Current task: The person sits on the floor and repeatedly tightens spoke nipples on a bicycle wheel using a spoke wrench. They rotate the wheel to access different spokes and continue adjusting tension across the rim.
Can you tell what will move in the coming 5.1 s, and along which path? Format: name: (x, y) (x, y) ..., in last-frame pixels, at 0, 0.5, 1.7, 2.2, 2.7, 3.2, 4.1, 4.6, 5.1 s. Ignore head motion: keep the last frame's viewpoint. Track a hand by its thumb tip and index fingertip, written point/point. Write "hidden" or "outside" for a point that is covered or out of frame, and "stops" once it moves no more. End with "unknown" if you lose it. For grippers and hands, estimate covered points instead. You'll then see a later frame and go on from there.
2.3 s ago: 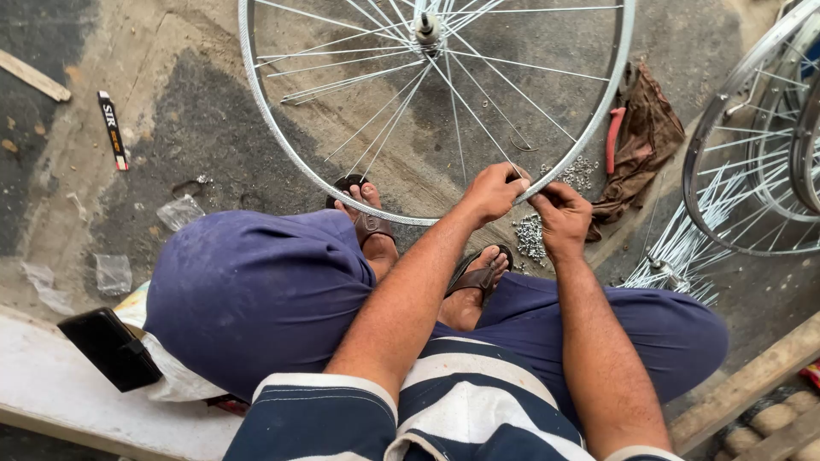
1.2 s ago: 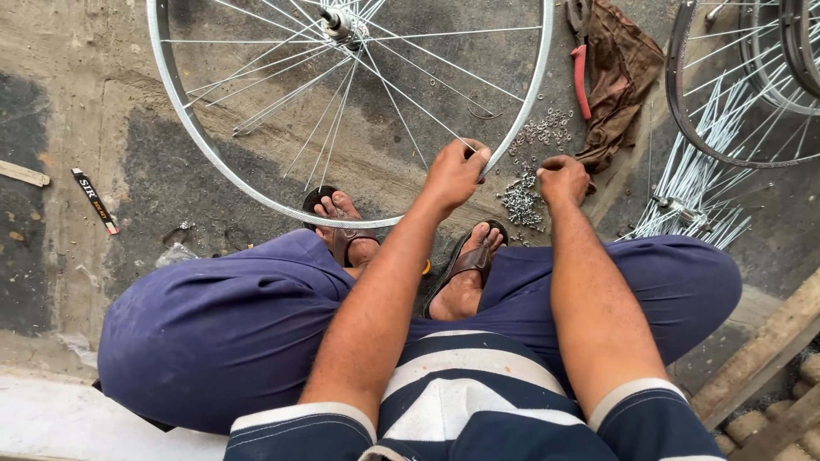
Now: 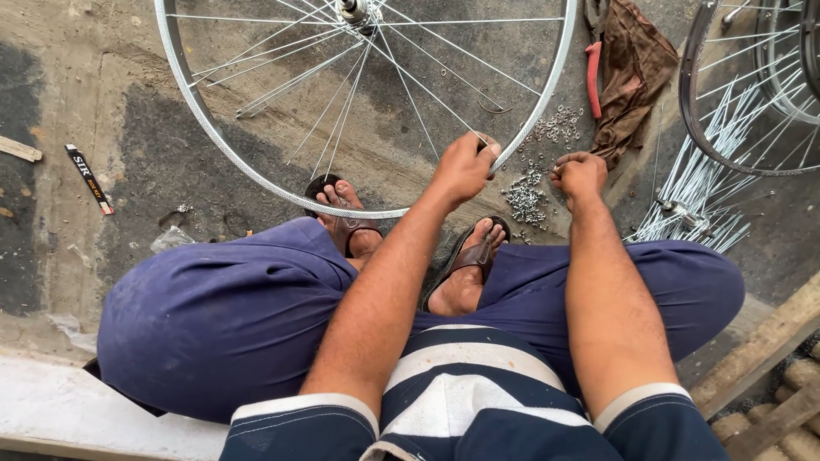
silver spoked bicycle wheel: (361, 15) (364, 14) (364, 19) (365, 19) (359, 17) (359, 14) (382, 4) (356, 14) (355, 17)
small metal spoke nipple: hidden hidden hidden hidden hidden hidden (507, 188) (484, 183) (480, 175)
left hand: (500, 148)/(494, 150) (501, 149)/(498, 150) (501, 149)/(495, 149) (503, 142)/(499, 145) (505, 137)/(488, 150) (496, 134)/(483, 151) (469, 160)/(461, 157) (476, 153)/(473, 146) (478, 149)/(475, 146)
right hand: (562, 168)/(558, 163) (547, 158)/(545, 149) (543, 159)/(547, 159) (552, 162)/(554, 151) (550, 181)/(543, 181) (537, 173)/(539, 176) (515, 186)/(516, 175) (486, 185)/(489, 175) (483, 174)/(496, 167)

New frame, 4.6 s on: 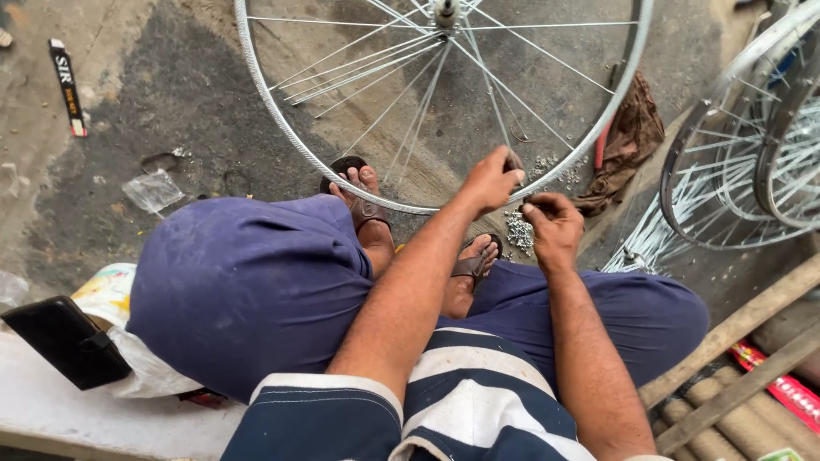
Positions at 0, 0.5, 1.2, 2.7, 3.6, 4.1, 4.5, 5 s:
silver spoked bicycle wheel: (445, 15) (429, 13) (439, 16) (504, 8) (516, 21) (464, 22) (457, 5) (457, 5)
left hand: (519, 175)/(513, 169) (528, 171)/(522, 168) (527, 177)/(518, 165) (542, 167)/(525, 144) (549, 177)/(535, 159) (617, 169)/(588, 122) (122, 261)/(96, 233) (265, 223)/(251, 219)
right hand: (526, 206)/(531, 198) (530, 195)/(546, 191) (532, 196)/(537, 187) (538, 186)/(543, 172) (540, 193)/(543, 184) (532, 164)/(531, 161) (550, 150)/(573, 138) (553, 165)/(584, 147)

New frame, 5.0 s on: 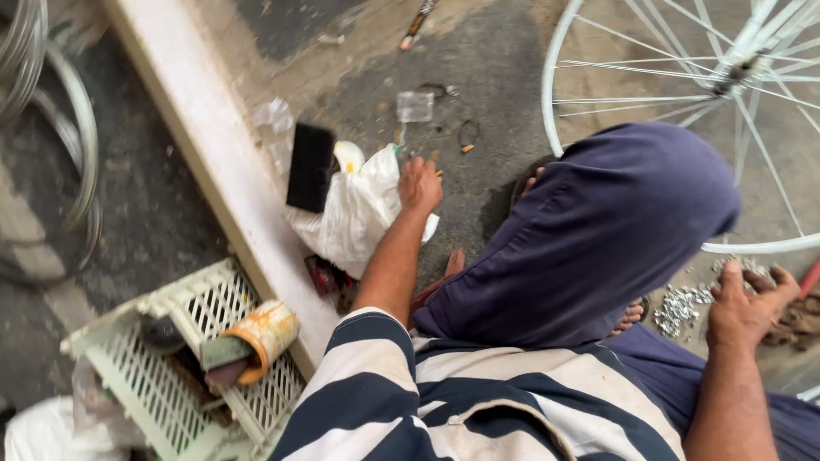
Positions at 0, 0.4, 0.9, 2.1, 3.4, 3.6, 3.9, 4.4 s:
left hand: (439, 179)/(432, 169) (469, 134)/(467, 129) unknown
right hand: (730, 269)/(771, 270) (748, 295)/(777, 305) (705, 309)/(713, 315) (682, 304)/(686, 294) (655, 275)/(650, 281) (660, 273)/(655, 279) (671, 270)/(679, 271) (801, 318)/(804, 311)

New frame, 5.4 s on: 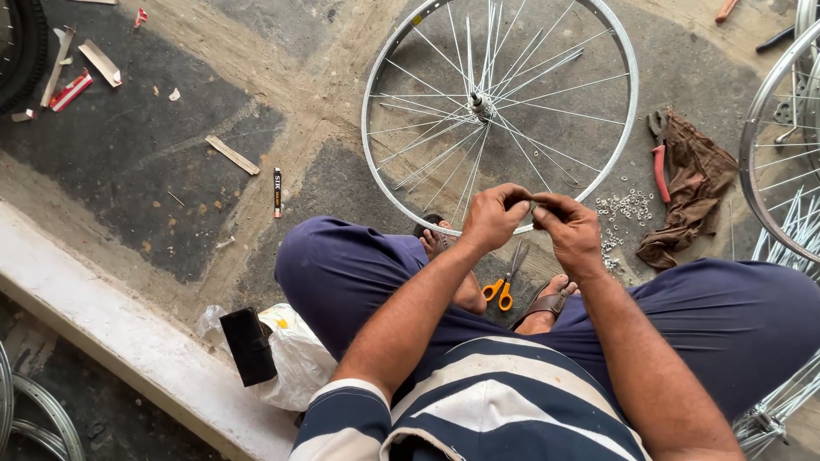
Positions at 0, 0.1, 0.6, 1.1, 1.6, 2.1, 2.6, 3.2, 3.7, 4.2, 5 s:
silver spoked bicycle wheel: (484, 108) (484, 108) (484, 108) (466, 102) (462, 113) (466, 115) (474, 113) (467, 112) (464, 111) (467, 111) (458, 120)
left hand: (526, 202)/(529, 198) (522, 202)/(526, 198) (518, 207)/(527, 205) (428, 134)/(419, 122) (451, 168)/(452, 171) (440, 124)/(447, 128) (444, 109)/(446, 110) (422, 150)/(410, 158) (429, 174)/(421, 174) (446, 150)/(442, 149) (499, 188)/(499, 193)
right hand: (537, 211)/(535, 198) (540, 209)/(535, 200) (531, 211)/(531, 205) (496, 236)/(497, 228) (518, 217)/(518, 213) (526, 214)/(529, 211) (530, 213)/(532, 211) (533, 205)/(534, 202) stops

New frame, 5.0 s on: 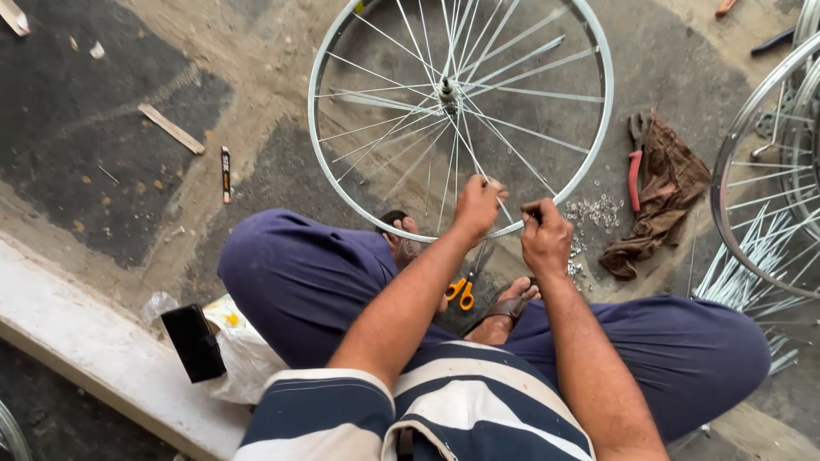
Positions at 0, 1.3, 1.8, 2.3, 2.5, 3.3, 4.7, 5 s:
silver spoked bicycle wheel: (451, 96) (360, 98) (366, 99) (390, 96) (403, 93) (445, 96) (450, 104) (460, 101)
left hand: (493, 180)/(492, 184) (517, 203)/(515, 212) (519, 206)/(514, 216) (519, 208)/(518, 212) (519, 210)/(518, 215) (526, 209)/(520, 223) (520, 223)/(527, 213) (519, 222)/(528, 216)
right hand: (531, 212)/(530, 206) (519, 222)/(532, 214) (525, 223)/(538, 217) (526, 228)/(531, 221) (528, 228)/(534, 219) (535, 232)/(537, 225) (520, 237)/(529, 226) (527, 256)/(533, 243)

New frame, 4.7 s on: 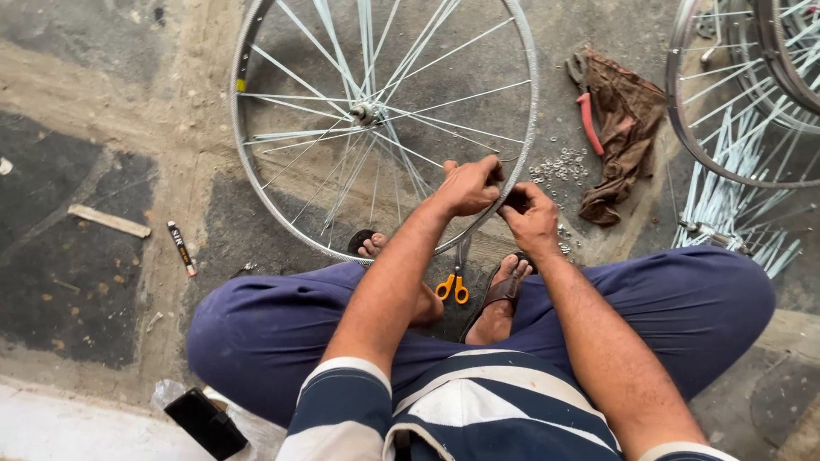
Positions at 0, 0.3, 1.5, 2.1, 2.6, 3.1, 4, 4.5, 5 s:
silver spoked bicycle wheel: (369, 114) (379, 106) (374, 98) (365, 105) (367, 105) (367, 105) (336, 119) (332, 118) (304, 129)
small metal spoke nipple: hidden hidden hidden hidden (528, 170) (507, 180) (490, 180) (484, 217) (478, 208)
left hand: (494, 192)/(499, 178) (494, 191)/(500, 181) (494, 184)/(500, 171) (496, 176)/(506, 166) (519, 167)/(518, 156) (498, 180)/(499, 170) (448, 181)/(429, 178) (460, 192)/(451, 188) (465, 191)/(457, 182)
right hand: (499, 205)/(504, 191) (513, 218)/(516, 202) (572, 170)/(573, 162) (550, 215)/(555, 210) (538, 172)/(536, 170) (517, 178)/(519, 170) (490, 187)/(492, 175) (486, 217)/(487, 209) (481, 207)/(490, 204)

